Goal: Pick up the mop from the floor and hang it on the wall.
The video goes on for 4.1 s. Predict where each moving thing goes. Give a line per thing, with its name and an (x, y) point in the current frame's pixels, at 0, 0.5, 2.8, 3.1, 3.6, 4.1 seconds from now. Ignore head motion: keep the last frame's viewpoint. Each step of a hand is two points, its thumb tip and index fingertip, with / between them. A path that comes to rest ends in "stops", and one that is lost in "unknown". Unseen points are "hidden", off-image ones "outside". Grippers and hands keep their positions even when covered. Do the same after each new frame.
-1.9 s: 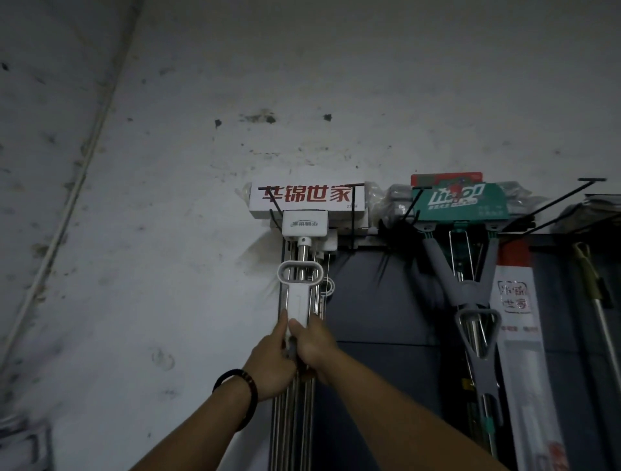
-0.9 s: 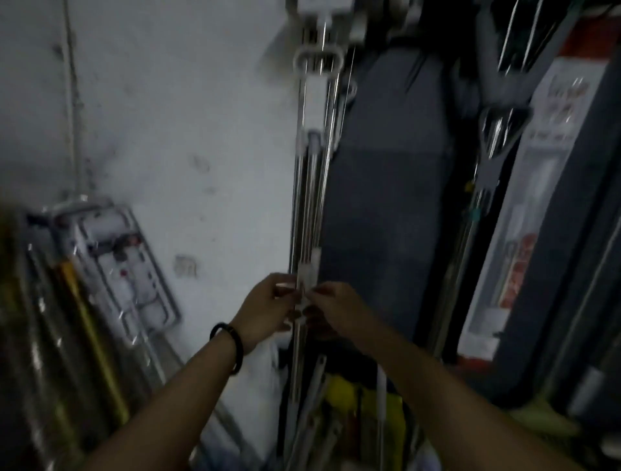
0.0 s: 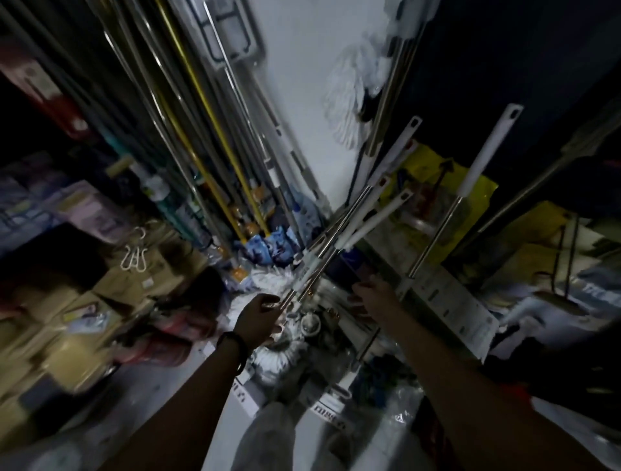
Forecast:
wide white sponge mop: (325, 248) (301, 254) (375, 374) (391, 410) (315, 430) (252, 398)
left hand: (281, 313)/(281, 307) (279, 335)/(275, 327) (330, 351)/(320, 343) (346, 376)/(354, 370) (241, 356)/(258, 361) (202, 289)/(219, 298)
right hand: (357, 289)/(357, 290) (315, 251)/(316, 256) (314, 367)/(313, 350) (356, 388)/(361, 386) (340, 451)/(358, 457) (312, 443)/(320, 456)

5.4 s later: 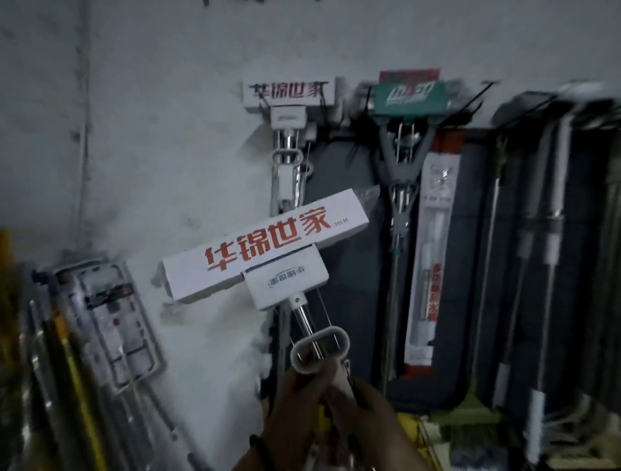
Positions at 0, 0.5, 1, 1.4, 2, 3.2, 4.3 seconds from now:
wide white sponge mop: (335, 384) (387, 305) (409, 218) (413, 193) (396, 216) (391, 379) (391, 379)
left hand: (334, 371)/(337, 355) (394, 252)/(396, 245) (428, 151)/(431, 149) (436, 127)/(438, 129) (413, 171)/(417, 170) (376, 309)/(381, 313) outside
right hand: (324, 385)/(323, 382) (398, 266)/(388, 261) (431, 158)/(423, 155) (437, 135)/(428, 139) (415, 177)/(408, 180) (407, 319)/(411, 323) outside

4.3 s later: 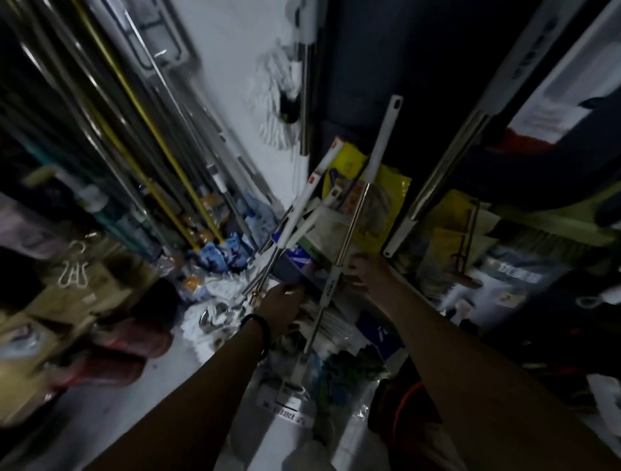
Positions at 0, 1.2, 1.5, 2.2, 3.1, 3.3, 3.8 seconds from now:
small white sponge mop: (332, 282) (323, 303) (303, 343) (257, 395) (259, 384) (257, 389) (241, 379)
left hand: (301, 291)/(305, 291) (297, 344)/(302, 345) (245, 382)/(255, 382) (220, 416)/(232, 447) (213, 366)/(232, 362) (203, 358)/(232, 375) (98, 319)/(140, 320)
right hand: (348, 261)/(345, 267) (310, 292)/(316, 302) (292, 337)/(303, 332) (252, 371)/(246, 371) (189, 402)/(197, 381) (215, 385)/(225, 382) (187, 395)/(228, 386)

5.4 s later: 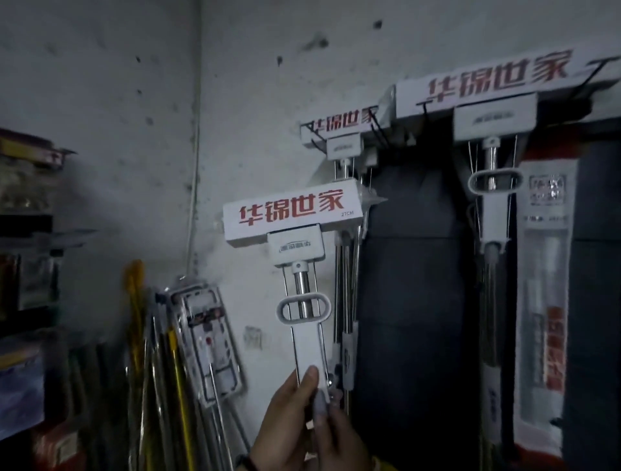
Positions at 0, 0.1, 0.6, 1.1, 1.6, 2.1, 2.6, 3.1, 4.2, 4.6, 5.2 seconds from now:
small white sponge mop: (316, 388) (320, 366) (329, 245) (339, 226) (336, 233) (345, 240) (348, 253) (348, 366) stops
left hand: (323, 372)/(333, 377) (327, 344)/(336, 351) (322, 215)/(336, 226) (326, 193)/(339, 205) (324, 200)/(338, 214) (333, 212)/(345, 222) (332, 259)/(337, 267) (298, 394)/(301, 396) outside outside outside

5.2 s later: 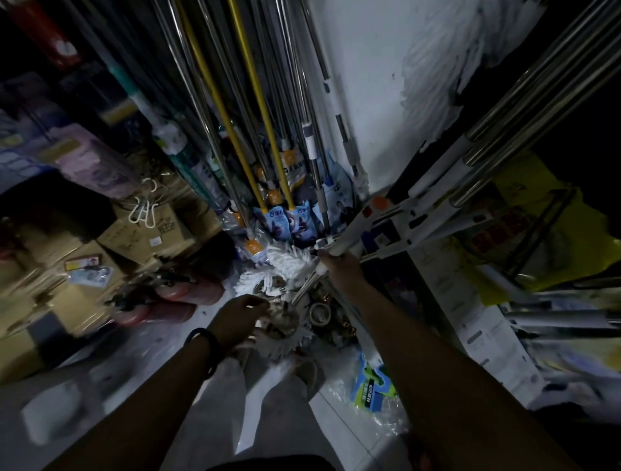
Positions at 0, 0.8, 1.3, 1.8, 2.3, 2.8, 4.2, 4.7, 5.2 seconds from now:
round white spin mop: (315, 275) (287, 249) (272, 31) outside outside outside outside hidden hidden
left hand: (267, 303)/(270, 307) (296, 264)/(280, 242) (308, 87)/(296, 105) outside (321, 39)/(310, 47) outside outside outside unknown
right hand: (318, 251)/(326, 259) (280, 98)/(302, 148) (313, 130)/(330, 154) (289, 223)/(340, 214) (317, 182)/(325, 175) (321, 207)/(397, 183) (359, 174)/(410, 158) outside unknown

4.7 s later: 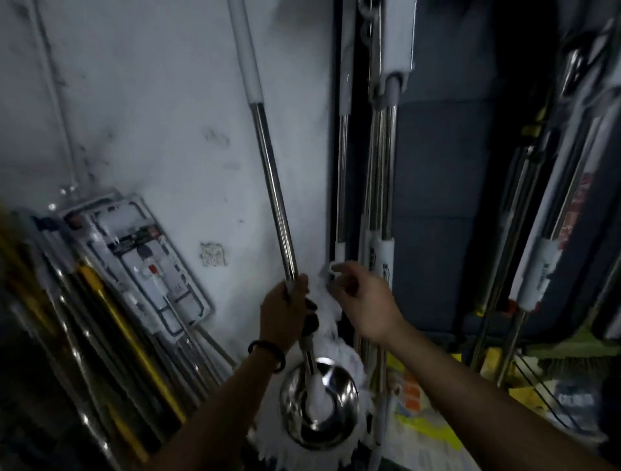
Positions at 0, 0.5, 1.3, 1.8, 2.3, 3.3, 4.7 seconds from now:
round white spin mop: (286, 248) hidden hidden (326, 133) (337, 131) (340, 129) (331, 159)

